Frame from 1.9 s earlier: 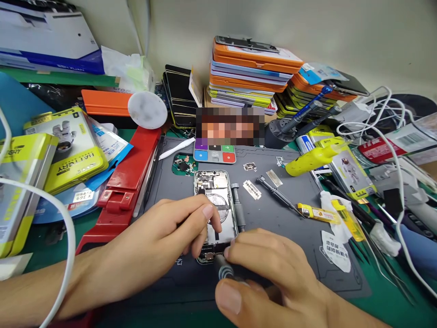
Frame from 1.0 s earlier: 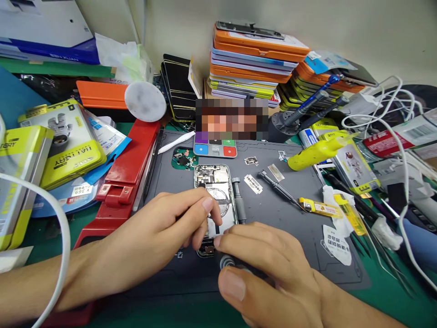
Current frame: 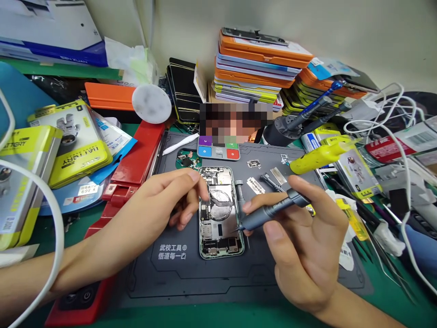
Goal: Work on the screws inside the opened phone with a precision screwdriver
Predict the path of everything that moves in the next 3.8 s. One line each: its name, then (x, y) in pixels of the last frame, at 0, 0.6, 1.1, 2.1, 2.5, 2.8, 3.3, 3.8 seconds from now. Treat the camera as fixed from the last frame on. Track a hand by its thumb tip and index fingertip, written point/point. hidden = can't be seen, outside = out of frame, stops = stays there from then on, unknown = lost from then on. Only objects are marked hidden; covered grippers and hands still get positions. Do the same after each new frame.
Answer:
gray precision screwdriver: (268, 212) (275, 222) (267, 236) (248, 236) (240, 233) (232, 219) (231, 218) (261, 228)
left hand: (199, 174)/(204, 199) (204, 176)/(206, 202) (205, 176)/(206, 203) (203, 177)/(207, 204) (203, 178)/(208, 203) (203, 181)/(206, 206) stops
right hand: (269, 223)/(297, 179) (276, 235)/(311, 193) (259, 251)/(294, 210) (246, 246)/(269, 211) (238, 237)/(262, 204) (232, 229)/(245, 199) (231, 229)/(241, 198) (253, 232)/(289, 188)

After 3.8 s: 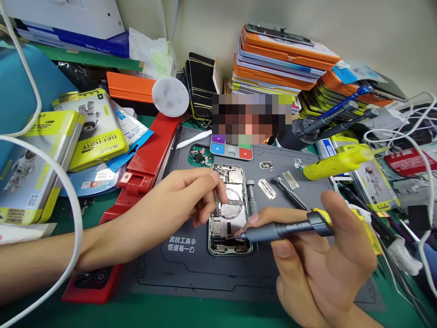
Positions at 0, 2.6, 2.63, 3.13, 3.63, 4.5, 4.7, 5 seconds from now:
gray precision screwdriver: (281, 231) (274, 258) (265, 259) (245, 256) (245, 276) (307, 232) (294, 236) (264, 253)
left hand: (219, 178)/(221, 204) (237, 186)/(229, 219) (236, 179)/(225, 216) (226, 176)/(200, 217) (226, 180)/(208, 211) (242, 229)/(240, 242) (241, 216)/(240, 234) (231, 200)/(235, 220)
right hand: (268, 234)/(321, 192) (262, 263)/(295, 234) (262, 263)/(295, 234) (254, 258)/(253, 240) (236, 263)/(217, 247) (285, 228)/(302, 204) (272, 239)/(324, 199) (258, 256)/(285, 225)

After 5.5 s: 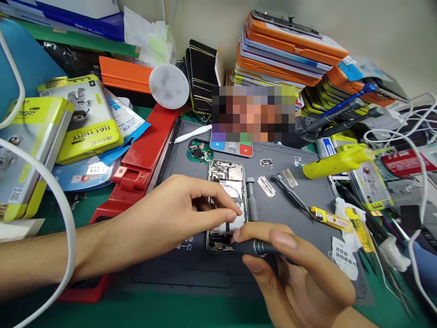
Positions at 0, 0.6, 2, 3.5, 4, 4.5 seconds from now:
gray precision screwdriver: (259, 248) (258, 257) (261, 268) (254, 267) (350, 218) (314, 212)
left hand: (240, 214)/(243, 224) (238, 202)/(242, 217) (239, 208)/(243, 224) (240, 204)/(234, 226) (240, 226)/(245, 234) (241, 226)/(248, 234)
right hand: (256, 255)/(273, 228) (260, 261)/(269, 237) (261, 283)/(241, 272) (242, 277)/(230, 269) (317, 221)/(382, 179) (295, 212)/(351, 176)

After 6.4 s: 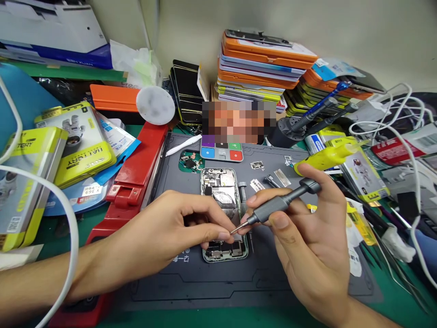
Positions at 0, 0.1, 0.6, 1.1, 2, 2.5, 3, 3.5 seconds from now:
gray precision screwdriver: (279, 204) (278, 204) (277, 205) (274, 205) (268, 202) (266, 202) (248, 251) (247, 256)
left hand: (234, 233)/(237, 242) (233, 233)/(236, 242) (235, 235)/(235, 243) (236, 242)/(243, 249) (233, 235)/(240, 244) (226, 197)/(228, 217) (217, 185)/(210, 210) (223, 194)/(211, 218)
right hand: (279, 207)/(305, 168) (277, 207)/(304, 166) (274, 205)/(298, 166) (272, 205)/(290, 168) (274, 198)/(279, 162) (270, 198)/(279, 161) (232, 254)/(235, 209) (229, 256)/(202, 248)

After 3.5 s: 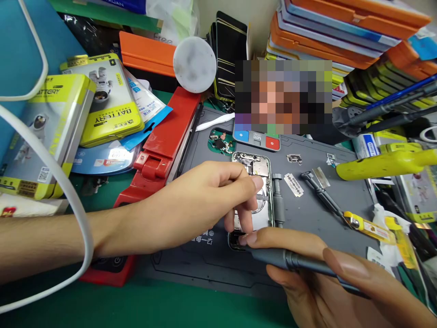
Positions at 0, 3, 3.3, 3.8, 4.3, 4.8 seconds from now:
gray precision screwdriver: (291, 261) hidden hidden hidden (283, 283) (270, 288)
left hand: (270, 186)/(252, 210) (277, 195)/(256, 214) (277, 196)/(259, 214) (282, 193)/(233, 216) (246, 142)/(224, 179) (274, 175)/(254, 194)

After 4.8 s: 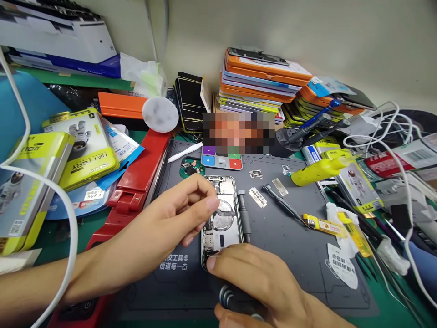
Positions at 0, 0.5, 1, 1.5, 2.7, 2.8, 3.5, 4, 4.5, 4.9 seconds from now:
gray precision screwdriver: (227, 295) (316, 249) (296, 227) (290, 222) (277, 215) (276, 214) (269, 213) (272, 212) (275, 213) (283, 218)
left hand: (221, 194)/(211, 212) (233, 229)/(232, 237) (234, 237)/(231, 243) (234, 239)/(233, 242) (233, 244)/(237, 250) (232, 245)/(237, 252) (232, 247)/(239, 253) (233, 249)/(237, 253) (235, 249)/(238, 254) (239, 254)/(243, 262)
right hand: (236, 290)/(218, 320) (237, 285)/(254, 244) (282, 230)/(338, 199) (283, 227)/(328, 192) (277, 217)/(299, 179) (278, 217)/(299, 180) (273, 211)/(284, 175) (274, 212)/(289, 177) (276, 212)/(292, 178) (283, 216)/(306, 181)

